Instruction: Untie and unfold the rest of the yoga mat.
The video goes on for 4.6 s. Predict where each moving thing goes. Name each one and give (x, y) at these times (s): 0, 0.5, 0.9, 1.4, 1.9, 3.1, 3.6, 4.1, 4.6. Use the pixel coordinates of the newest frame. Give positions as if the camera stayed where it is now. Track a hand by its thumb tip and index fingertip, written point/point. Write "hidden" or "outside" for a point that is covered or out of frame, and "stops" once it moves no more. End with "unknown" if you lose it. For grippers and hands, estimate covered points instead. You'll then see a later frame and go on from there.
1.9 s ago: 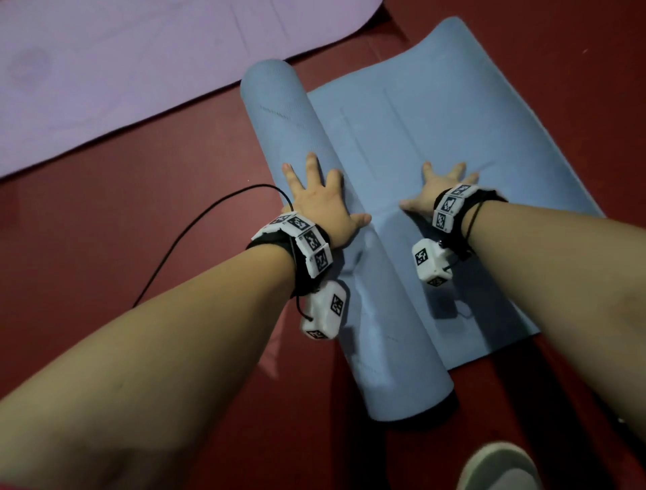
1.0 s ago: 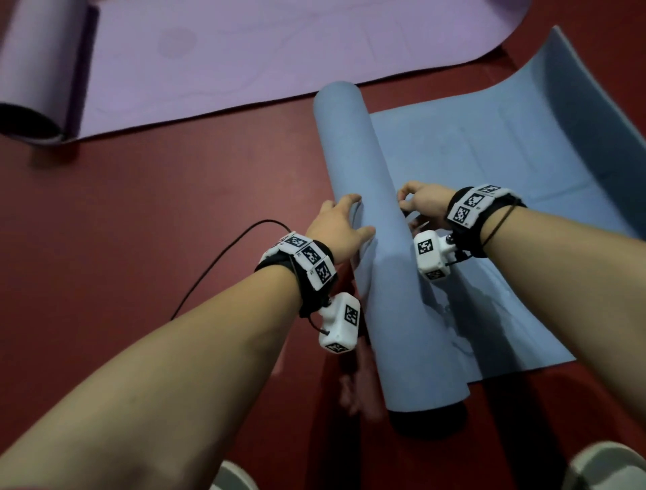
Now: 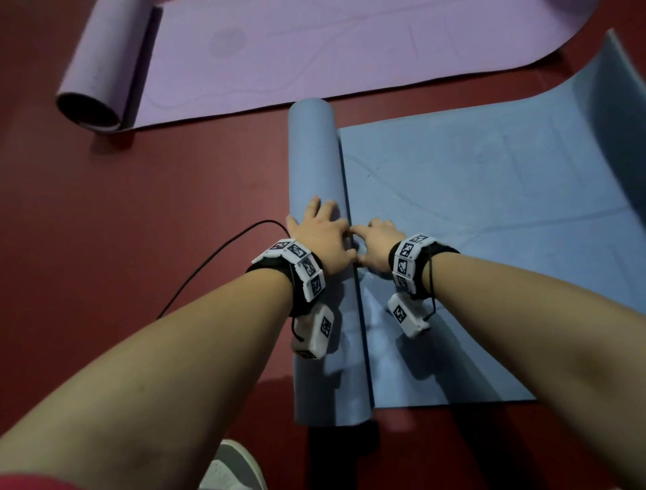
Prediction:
blue yoga mat: (444, 232) (429, 235) (387, 236) (384, 232) (363, 234) (239, 261) (213, 265) stops
left hand: (354, 250)/(347, 235) (319, 262)/(303, 233) (277, 245)/(274, 213) (269, 238)/(267, 214) (242, 242)/(241, 211) (142, 289)/(144, 252) (113, 296)/(112, 268) (109, 296)/(101, 272) (88, 295)/(94, 276)
right hand: (353, 257)/(351, 230) (340, 258)/(331, 228) (294, 265)/(289, 233) (283, 271)/(285, 235) (269, 265)/(279, 220) (199, 293)/(213, 262) (146, 296)/(158, 264) (124, 293)/(122, 260) (135, 299)/(130, 268)

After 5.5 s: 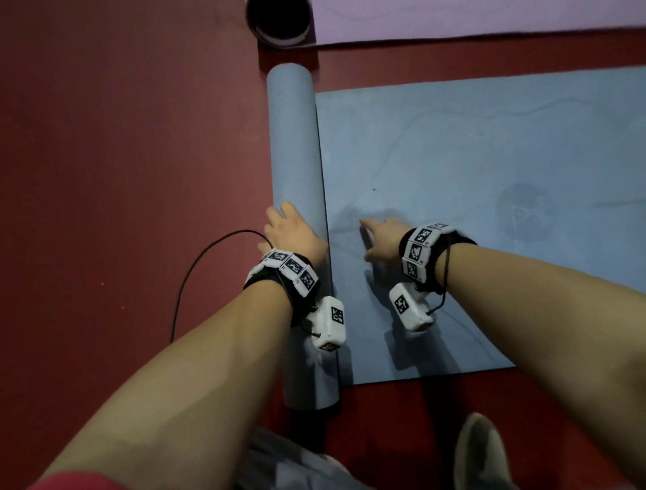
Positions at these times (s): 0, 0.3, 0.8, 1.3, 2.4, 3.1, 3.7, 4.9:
blue yoga mat: (490, 214) (424, 208) (396, 194) (391, 207) (253, 232) (231, 234) (200, 236) (183, 246)
left hand: (315, 241)/(292, 218) (280, 239)/(259, 221) (276, 260)/(265, 233) (264, 266)/(203, 237) (138, 293)/(130, 252) (127, 310)/(81, 252) (54, 330)/(47, 338) (43, 359)/(46, 343)
right hand: (365, 256)/(365, 221) (315, 230)/(308, 225) (263, 227)/(297, 225) (270, 235)/(298, 223) (183, 242)/(179, 235) (89, 236)/(112, 231) (32, 274)/(36, 226) (77, 330)/(35, 316)

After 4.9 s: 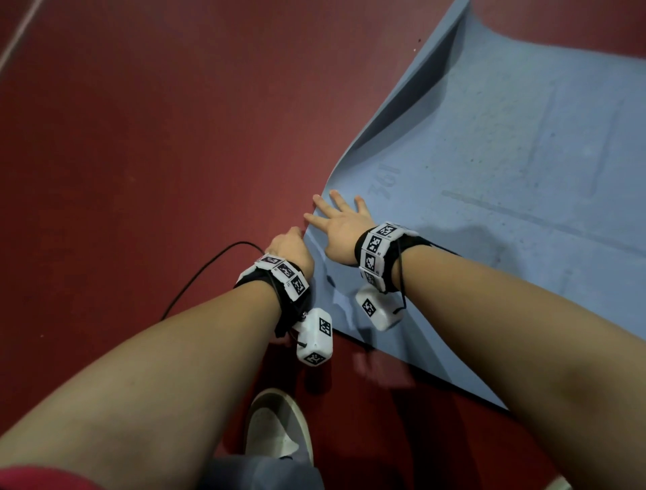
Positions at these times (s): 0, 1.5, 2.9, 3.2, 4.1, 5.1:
blue yoga mat: (500, 207) (487, 172) (501, 170) (508, 171) (582, 209) outside
left hand: (299, 254)/(300, 240) (357, 237)/(338, 184) (362, 206)/(352, 170) (354, 206)/(354, 169) (338, 224)/(348, 190) unknown
right hand: (338, 242)/(306, 211) (351, 161)/(350, 132) (361, 164)/(357, 128) (358, 168)/(356, 130) (412, 207)/(416, 175) unknown

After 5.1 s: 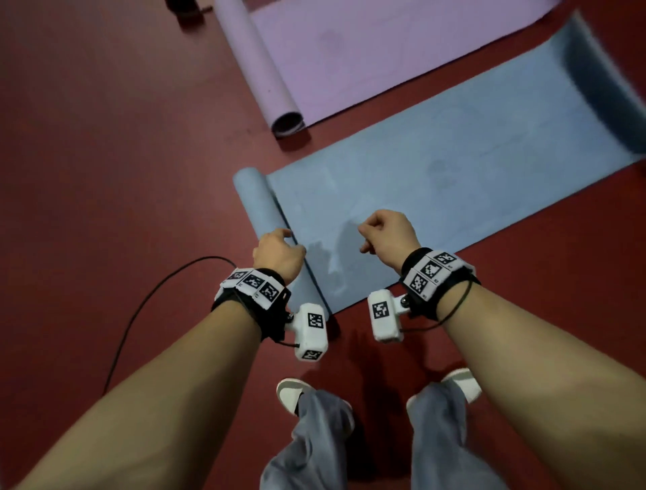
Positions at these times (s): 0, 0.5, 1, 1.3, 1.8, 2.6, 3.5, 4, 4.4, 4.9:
left hand: (302, 247)/(293, 234) outside/(641, 183) outside outside outside outside outside outside outside outside
right hand: (365, 227)/(363, 233) outside outside outside outside outside outside outside outside outside

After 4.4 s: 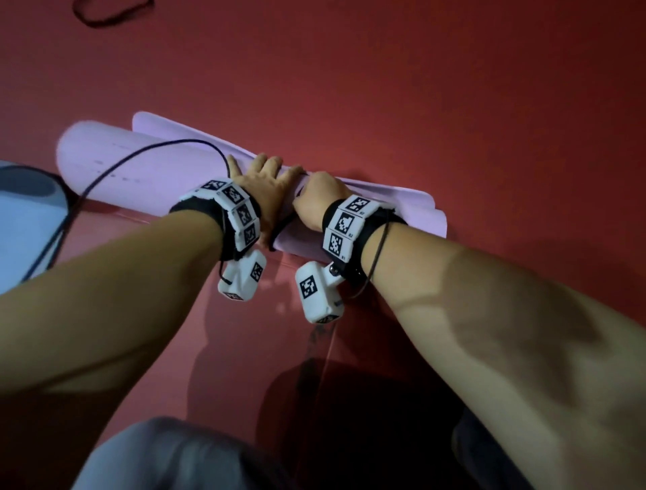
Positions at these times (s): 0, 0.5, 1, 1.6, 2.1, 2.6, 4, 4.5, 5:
lilac yoga mat: (262, 192) (257, 192) (268, 190) (267, 182) (257, 166) (252, 183) (295, 221) (299, 218) (297, 231)
black elastic band: (288, 215) (323, 220) (322, 200) (356, 204) (394, 187) (430, 172) (410, 48) stops
left hand: (267, 253)/(294, 166) (263, 249)/(288, 169) (296, 249)/(321, 165) (298, 235)/(325, 167) (292, 213)/(306, 137) (290, 234)/(311, 161) (271, 264)/(298, 192) (276, 241)/(289, 168) (286, 272)/(276, 199)
right hand: (305, 188)/(305, 189) (349, 201)/(348, 210) (363, 172)/(364, 178) (407, 170)/(415, 167) unknown

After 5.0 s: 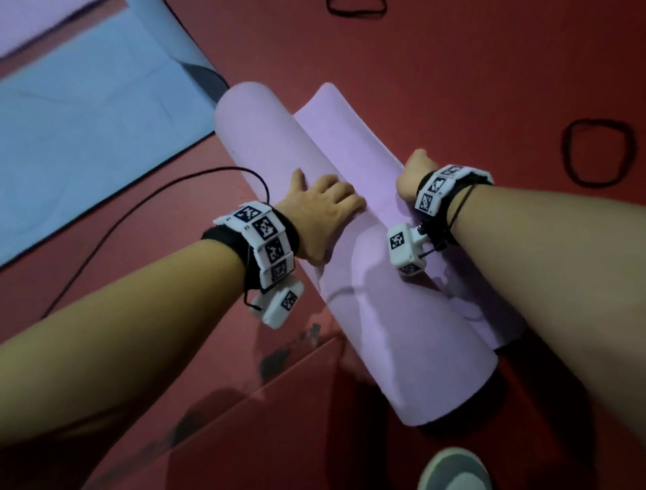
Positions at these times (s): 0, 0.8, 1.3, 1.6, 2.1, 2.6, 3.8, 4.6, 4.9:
lilac yoga mat: (358, 242) (342, 251) (297, 287) (262, 307) (240, 326) (208, 344) (189, 347) (233, 324) (239, 316)
left hand: (319, 261)/(356, 198) (284, 272)/(330, 227) (250, 289)/(267, 258) (209, 325)/(219, 287) (181, 331)/(171, 307) (150, 331)/(74, 303) (110, 342)/(91, 297) (218, 323)/(205, 293) (242, 320)/(206, 268)
right hand: (402, 175)/(411, 161) (406, 174)/(396, 155) (317, 188)/(295, 158) (264, 239)/(259, 227) (257, 245)/(264, 223) (149, 324)/(183, 328) (225, 277)/(234, 241) (318, 236)/(333, 208) (318, 237)/(337, 203)

